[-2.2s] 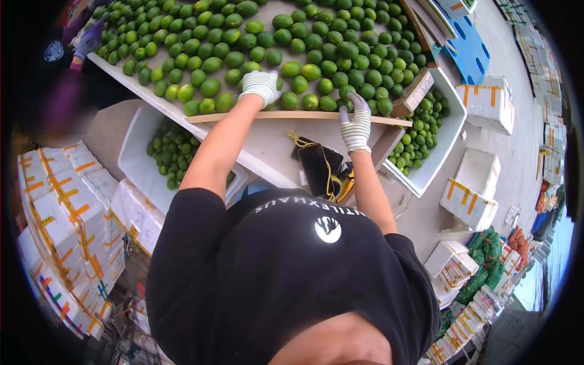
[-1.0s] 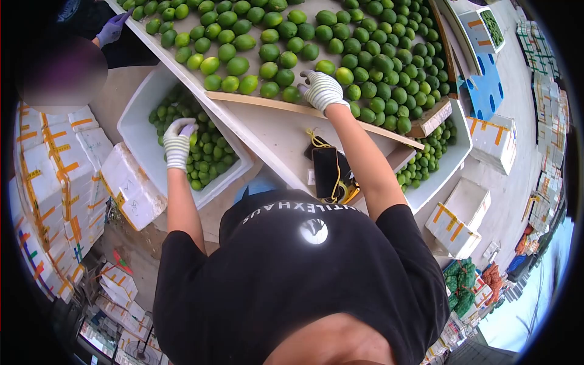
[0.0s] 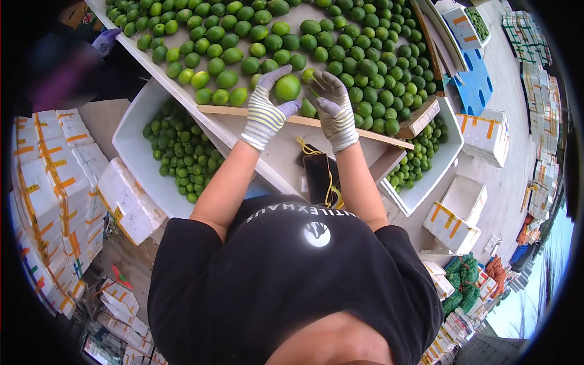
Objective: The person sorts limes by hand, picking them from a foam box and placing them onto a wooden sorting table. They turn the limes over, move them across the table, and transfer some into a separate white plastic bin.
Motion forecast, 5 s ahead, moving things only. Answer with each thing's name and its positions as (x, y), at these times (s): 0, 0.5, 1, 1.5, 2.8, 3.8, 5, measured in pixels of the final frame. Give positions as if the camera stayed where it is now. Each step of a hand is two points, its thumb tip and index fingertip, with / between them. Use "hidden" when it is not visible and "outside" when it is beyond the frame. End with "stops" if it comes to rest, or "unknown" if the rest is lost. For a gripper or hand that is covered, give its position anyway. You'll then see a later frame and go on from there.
green lime: (287, 88) (278, 100) hidden hidden hidden hidden hidden
dark green lime: hidden hidden hidden (288, 56) (263, 113) hidden hidden
left hand: (300, 104)/(290, 70) (293, 109)/(275, 82) (181, 129)/(168, 125) (254, 83)/(247, 67) (255, 102)/(265, 95) (245, 91)/(240, 69) (324, 111)/(320, 100)
right hand: (317, 102)/(325, 76) (322, 110)/(319, 94) (348, 100)/(348, 92) (288, 61)/(287, 53) (265, 126)/(262, 102) (295, 98)/(292, 85) (401, 117)/(407, 109)

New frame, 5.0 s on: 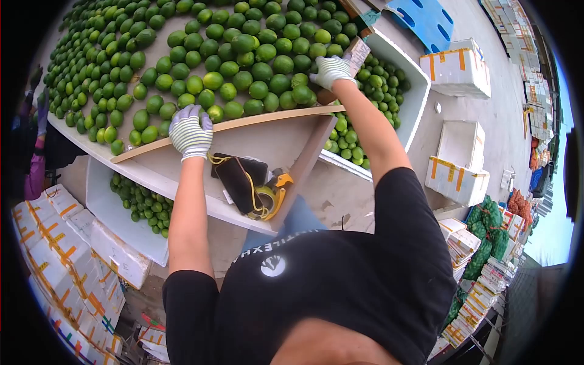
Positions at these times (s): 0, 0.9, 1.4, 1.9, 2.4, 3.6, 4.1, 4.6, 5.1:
dark green lime: (316, 69) (275, 96) (141, 216) hidden hidden hidden hidden hidden hidden
green lime: hidden hidden hidden hidden hidden (270, 77) (288, 79) (243, 93) (135, 227)
left hand: (205, 115)/(197, 107) (275, 100)/(264, 80) (134, 226)/(144, 205) (152, 196)/(156, 190) (183, 143)/(180, 136) (241, 106)/(231, 96) (262, 82)/(267, 71) (219, 86)/(240, 78) (132, 237)/(135, 225)
right hand: (314, 78)/(321, 66) (287, 113)/(264, 79) (326, 71)/(322, 64) (280, 56)/(277, 40) (282, 47)/(285, 39) (265, 83)/(264, 74) (291, 61)/(276, 87) (292, 75)/(283, 93) (316, 78)/(315, 70)

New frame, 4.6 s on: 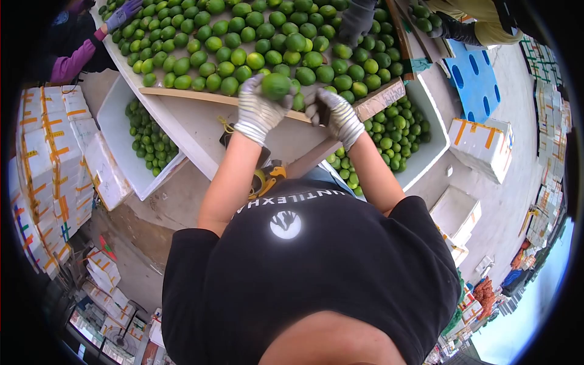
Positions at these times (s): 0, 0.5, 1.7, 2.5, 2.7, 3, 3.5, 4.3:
green lime: (276, 87) (134, 155) hidden hidden hidden hidden hidden hidden
green lime: hidden hidden hidden (285, 17) (268, 21) (265, 14) (275, 34) hidden
left hand: (258, 73)/(279, 73) (127, 162)/(135, 153) (263, 98)/(255, 79) (216, 69)/(213, 67) (216, 69)/(213, 67) (215, 69)/(213, 67) (216, 69)/(215, 65) (192, 69)/(190, 64)
right hand: (322, 90)/(308, 101) (344, 99)/(347, 91) (321, 96)/(324, 78) (280, 25)/(282, 8) (268, 29)/(267, 13) (267, 23)/(264, 3) (282, 45)/(272, 16) (260, 38)/(265, 26)

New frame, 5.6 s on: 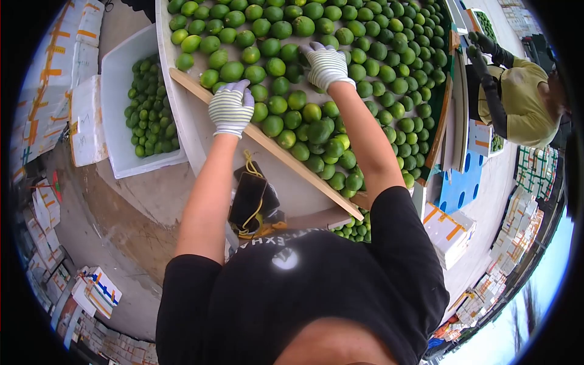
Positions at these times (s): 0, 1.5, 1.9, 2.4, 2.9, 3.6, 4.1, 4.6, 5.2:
wooden block: (365, 198) (365, 198) (365, 198) (365, 198) (365, 198) (386, 200) (368, 204) (270, 152) (218, 119)
green lime: (304, 57) (333, 144) (269, 148) hidden hidden hidden hidden hidden hidden
left hand: (247, 90)/(247, 81) (263, 96)/(267, 87) (260, 138)/(275, 129) (119, 122)/(141, 117) (348, 186)/(358, 171) (337, 169)/(350, 153) (349, 241)/(367, 202) (282, 170)/(272, 149) (223, 121)/(220, 115)
right hand: (307, 67)/(305, 47) (366, 148)/(333, 110) (308, 198)/(319, 162) (410, 190)/(423, 188) (376, 197)/(380, 188) (390, 202)/(395, 208) (355, 219)/(376, 206) (390, 190)/(401, 187) (383, 188)/(394, 183)

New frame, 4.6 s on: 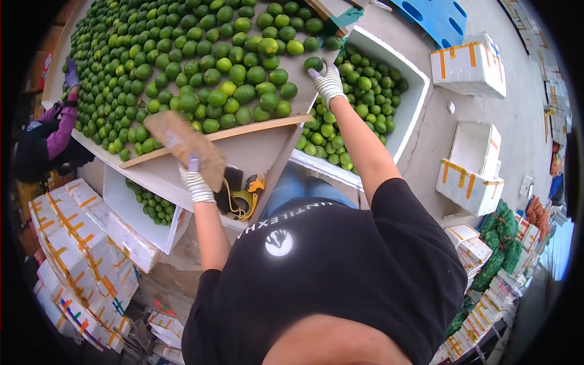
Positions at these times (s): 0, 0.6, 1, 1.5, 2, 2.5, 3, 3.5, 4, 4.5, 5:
wooden block: (185, 148) (154, 162) (170, 191) (263, 176) (269, 168) stops
dark green lime: (313, 65) (310, 75) (309, 75) (308, 75) hidden hidden hidden hidden hidden hidden hidden
left hand: (191, 150)/(186, 145) (151, 160)/(157, 159) (171, 203)/(169, 194) (261, 177)/(261, 172) (266, 165)/(266, 165) (242, 185)/(240, 181) (249, 181)/(240, 172) (236, 177)/(232, 176) (242, 126)/(238, 110) (292, 112)/(280, 92) (251, 104)/(250, 92)
right hand: (310, 72)/(322, 58) (305, 76)/(312, 62) (302, 77)/(310, 63) (302, 78)/(310, 63) (294, 83)/(301, 66) (308, 84)/(316, 70) (295, 109)/(298, 89) (300, 117)/(304, 100) (300, 92)/(302, 74) (324, 94)/(328, 81) (306, 81)/(312, 65)

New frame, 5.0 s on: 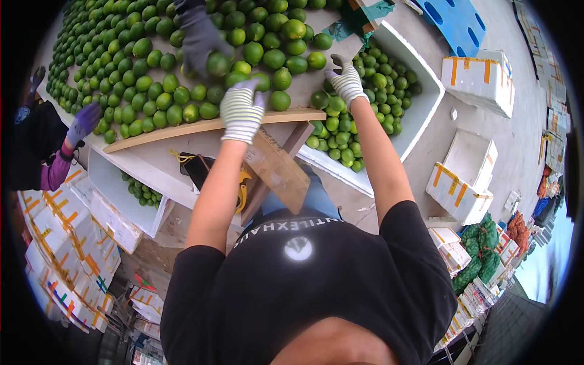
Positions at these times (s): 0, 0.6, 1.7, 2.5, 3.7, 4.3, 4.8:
yellow-green lime: (317, 60) (343, 76) hidden hidden hidden hidden hidden
left hand: (260, 93)/(260, 79) (310, 107)/(310, 89) (277, 100)/(258, 81) (240, 99)/(238, 87) (242, 101)/(241, 89) (241, 98)/(241, 89) (243, 99)/(234, 87)
right hand: (324, 72)/(333, 56) (355, 91)/(348, 61) (335, 76)/(348, 64) (334, 68)/(337, 52) (351, 93)/(354, 87) (345, 104)/(337, 79) (362, 131)/(352, 119)

